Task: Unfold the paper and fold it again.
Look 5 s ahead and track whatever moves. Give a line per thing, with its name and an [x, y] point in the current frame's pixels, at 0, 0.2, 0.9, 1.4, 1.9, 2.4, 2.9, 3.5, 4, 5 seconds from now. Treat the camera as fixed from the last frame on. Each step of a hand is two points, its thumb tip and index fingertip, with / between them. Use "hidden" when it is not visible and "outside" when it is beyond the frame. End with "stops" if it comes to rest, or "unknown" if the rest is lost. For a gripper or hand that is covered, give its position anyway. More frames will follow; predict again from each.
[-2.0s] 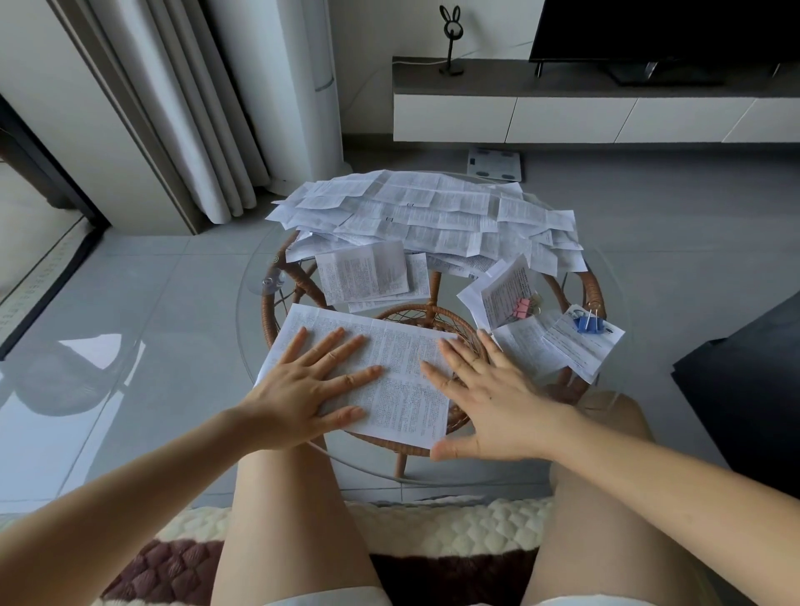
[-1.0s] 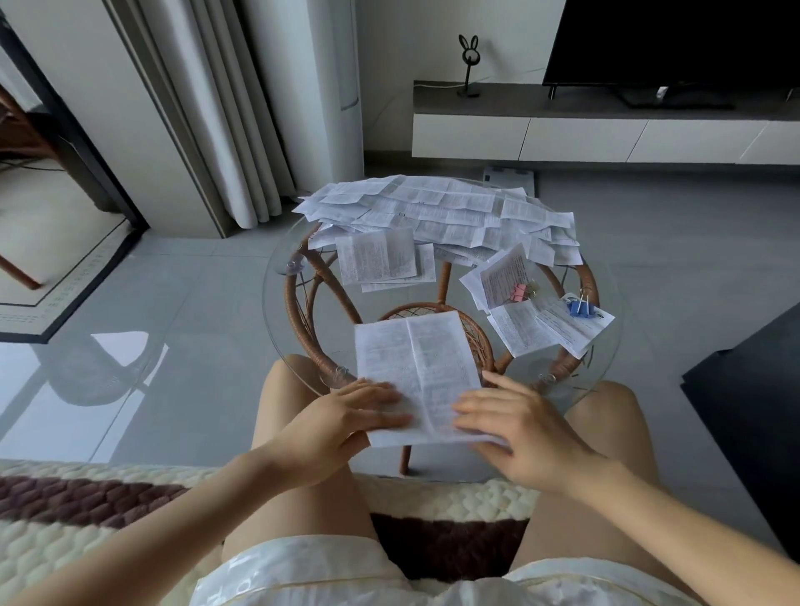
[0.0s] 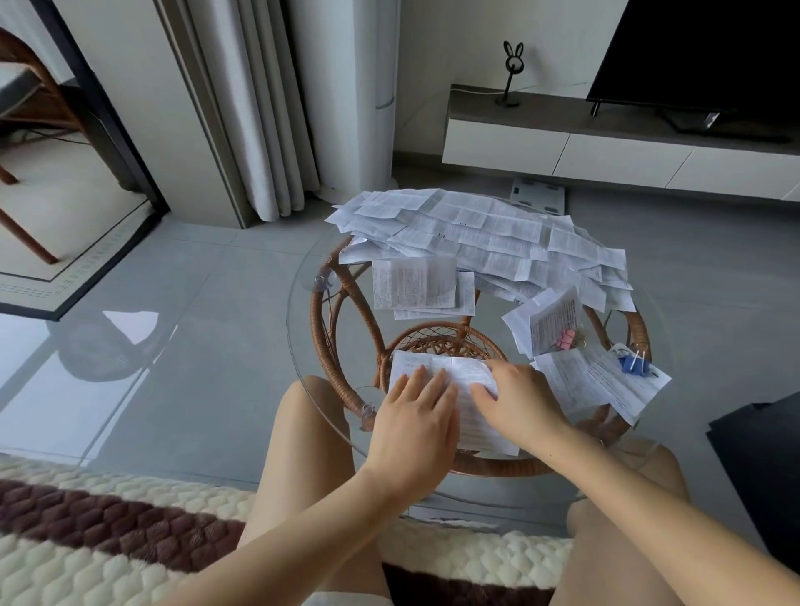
printed paper sheet: [460, 397] [460, 397] [461, 397] [453, 375] [452, 403] [467, 448] [449, 424] [454, 420] [447, 419] [459, 419]
left hand: [451, 408]/[446, 390] [448, 409]/[446, 385] [448, 411]/[443, 381] [459, 408]/[444, 386] [402, 421]/[414, 388] [451, 490]/[456, 480] [432, 416]/[432, 421] [429, 433]/[409, 443] [415, 420]/[392, 439] [428, 437]/[453, 410]
right hand: [476, 375]/[481, 385] [475, 372]/[481, 381] [472, 371]/[491, 387] [472, 431]/[461, 391] [488, 454]/[489, 414] [506, 493]/[503, 497] [515, 475]/[466, 420] [477, 432]/[501, 450] [482, 426]/[505, 446] [490, 419]/[498, 437]

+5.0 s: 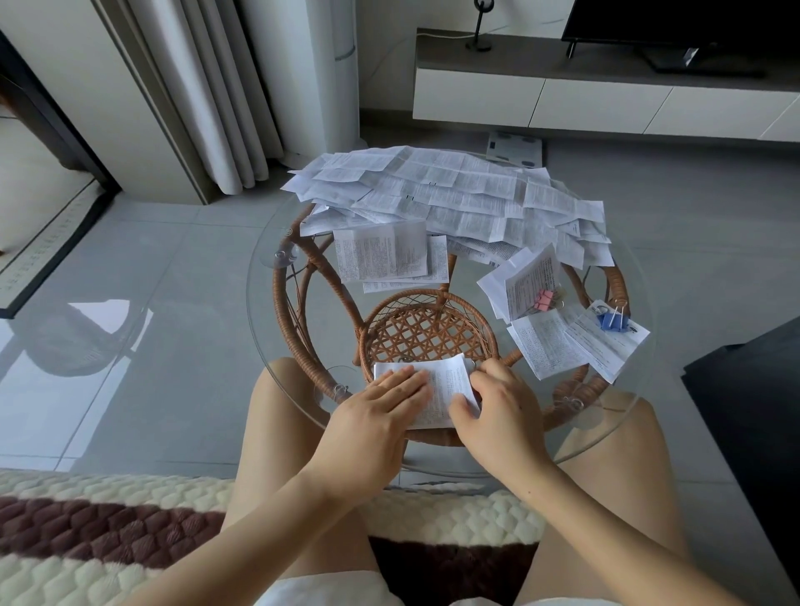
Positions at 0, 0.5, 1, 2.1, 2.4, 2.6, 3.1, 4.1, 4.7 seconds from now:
printed paper sheet: [435, 392] [465, 369] [431, 406] [466, 174] [402, 217] [395, 245] [400, 249] [412, 260] hidden
stack of folded paper leaflets: [388, 254] [388, 254] [388, 254] [397, 249] [405, 266] [399, 280] [400, 271] [412, 267] [403, 257]
pink binder clip: [544, 300] [544, 300] [544, 300] [544, 300] [544, 300] [544, 300] [544, 300] [494, 225] [413, 308]
long creased paper leaflet: [460, 175] [460, 175] [460, 175] [460, 175] [460, 175] [460, 175] [460, 175] [460, 175] [438, 163]
left hand: [404, 413]/[429, 384] [403, 412]/[431, 368] [388, 419]/[421, 387] [352, 242]/[349, 255] [368, 255]/[365, 249] [359, 265]/[359, 254] [384, 270]/[392, 263] [384, 279]/[392, 270] [368, 228]/[375, 224]
right hand: [466, 390]/[476, 407] [430, 402]/[431, 362] [448, 434]/[453, 386] [505, 186]/[501, 186] [440, 214]/[428, 211] [444, 256]/[429, 255] [435, 266]/[407, 257] [489, 215]/[488, 218] [457, 180]/[456, 179]

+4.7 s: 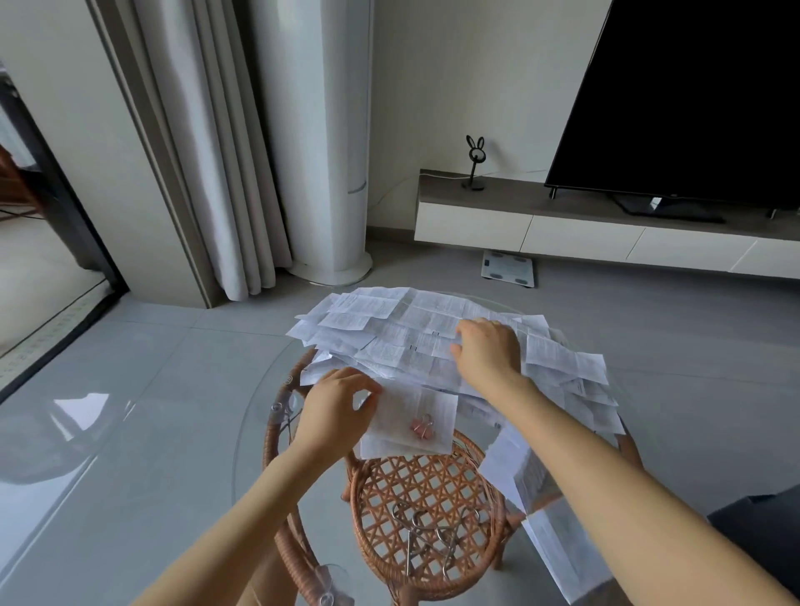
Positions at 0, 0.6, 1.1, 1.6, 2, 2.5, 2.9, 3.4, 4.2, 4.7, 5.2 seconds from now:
stack of folded paper leaflets: [408, 419] [420, 421] [417, 427] [405, 427] [396, 411] [389, 418] [387, 415] [383, 389] [383, 382] [381, 388] [380, 391]
long creased paper leaflet: [444, 316] [440, 310] [455, 327] [455, 327] [455, 327] [455, 327] [455, 327] [455, 327] [455, 327] [450, 319] [445, 291]
left hand: [374, 388]/[380, 382] [393, 409]/[394, 396] [383, 405]/[356, 402] [365, 415]/[374, 406] [360, 422]/[370, 409] [388, 396]/[357, 364] [371, 377]/[378, 389] [359, 371]/[354, 390] [348, 403]/[346, 412] [341, 399]/[342, 407] [343, 372]/[323, 394]
right hand: [463, 338]/[462, 334] [483, 331]/[462, 330] [441, 363]/[464, 375] [431, 434]/[445, 419] [434, 417]/[421, 371] [420, 421]/[399, 404] [412, 409]/[408, 414] [389, 398]/[391, 379] [419, 361]/[432, 389] [453, 347]/[437, 330] [479, 303]/[458, 295]

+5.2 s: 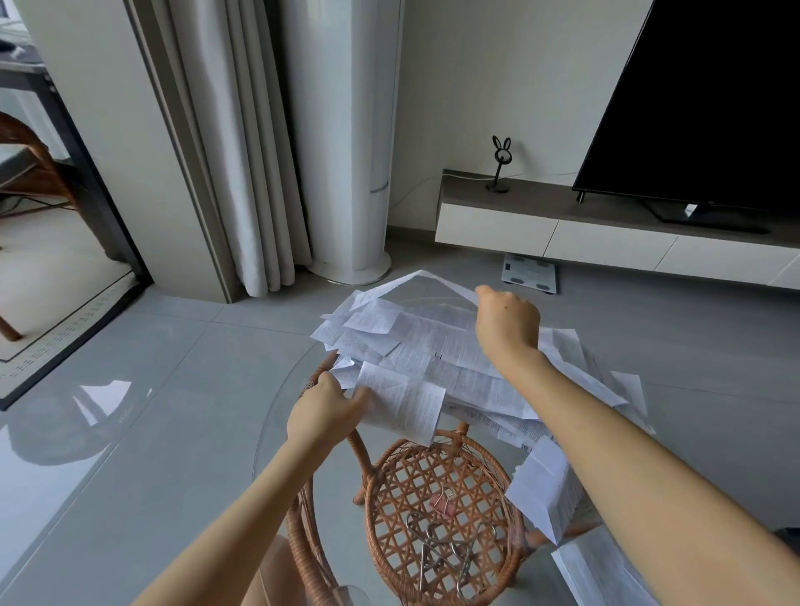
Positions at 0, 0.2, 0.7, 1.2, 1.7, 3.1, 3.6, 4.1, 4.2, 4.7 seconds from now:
stack of folded paper leaflets: [401, 402] [399, 405] [402, 419] [396, 417] [392, 416] [612, 441] [618, 448] stops
long creased paper leaflet: [472, 300] [489, 251] [573, 201] [407, 434] [296, 443] [393, 472] [409, 475] [406, 547] [389, 566] [362, 517]
left hand: [363, 380]/[342, 402] [358, 369]/[330, 363] [370, 414]/[353, 428] [380, 406]/[376, 398] [255, 403]/[249, 389] [370, 423]/[376, 409] [382, 422]/[388, 412] [273, 555]/[351, 505] outside/[334, 576] [280, 584]/[296, 577]
right hand: [508, 314]/[486, 305] [521, 252]/[510, 264] [631, 177]/[663, 196] [452, 398]/[439, 396] [399, 437]/[431, 363] [651, 466]/[659, 470] [587, 375]/[583, 360] [426, 515]/[426, 486] [409, 537]/[411, 509] [472, 566]/[462, 576]

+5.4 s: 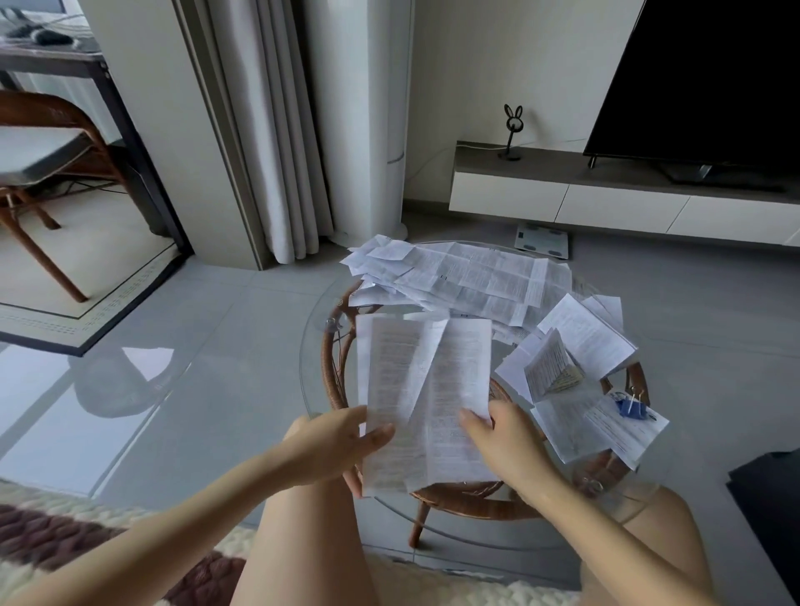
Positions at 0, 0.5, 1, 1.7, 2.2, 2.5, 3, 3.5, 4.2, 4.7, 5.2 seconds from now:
long creased paper leaflet: [422, 400] [430, 432] [417, 414] [419, 390] [422, 383] [418, 401] [425, 428] [429, 433] [433, 437] stops
left hand: [395, 423]/[376, 447] [384, 426]/[379, 375] [366, 376]/[349, 399] [373, 450]/[354, 416] [360, 415]/[354, 392] [354, 436]/[360, 419] [408, 433]/[406, 375] [407, 425]/[400, 382] [420, 405]/[410, 376] [413, 396]/[408, 376] [415, 392]/[408, 357]
right hand: [454, 407]/[471, 433] [465, 424]/[495, 429] [447, 403]/[476, 404] [444, 377]/[452, 401] [439, 439]/[477, 370] [446, 447]/[462, 384] [473, 466]/[452, 414] [439, 380]/[464, 385] [431, 384]/[462, 386] [431, 390]/[457, 389] [425, 386]/[457, 384]

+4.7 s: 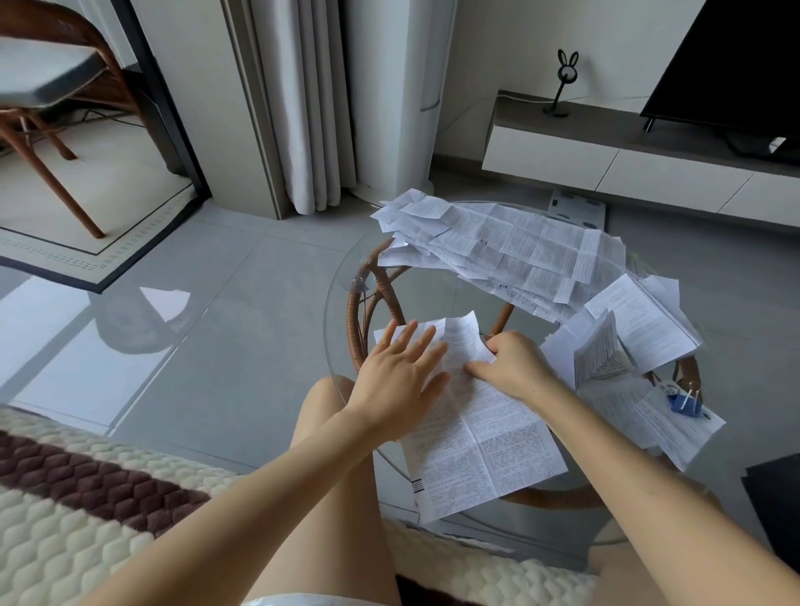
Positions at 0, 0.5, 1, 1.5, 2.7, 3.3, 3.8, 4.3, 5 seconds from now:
long creased paper leaflet: [468, 421] [466, 418] [466, 417] [463, 417] [447, 385] [448, 379] [450, 399] [471, 420] [469, 402]
left hand: [447, 371]/[440, 348] [451, 367]/[441, 327] [448, 370]/[443, 328] [447, 368]/[444, 326] [461, 378]/[455, 326] [438, 444]/[453, 424] [453, 508]/[467, 437] [456, 498]/[480, 472] [402, 420]/[404, 429]
right hand: [463, 364]/[494, 367] [458, 360]/[495, 362] [464, 358]/[495, 354] [466, 354]/[493, 357] [441, 446]/[447, 413] [450, 476]/[444, 455] [510, 466]/[490, 430] [509, 528]/[494, 483] [518, 373]/[534, 391]

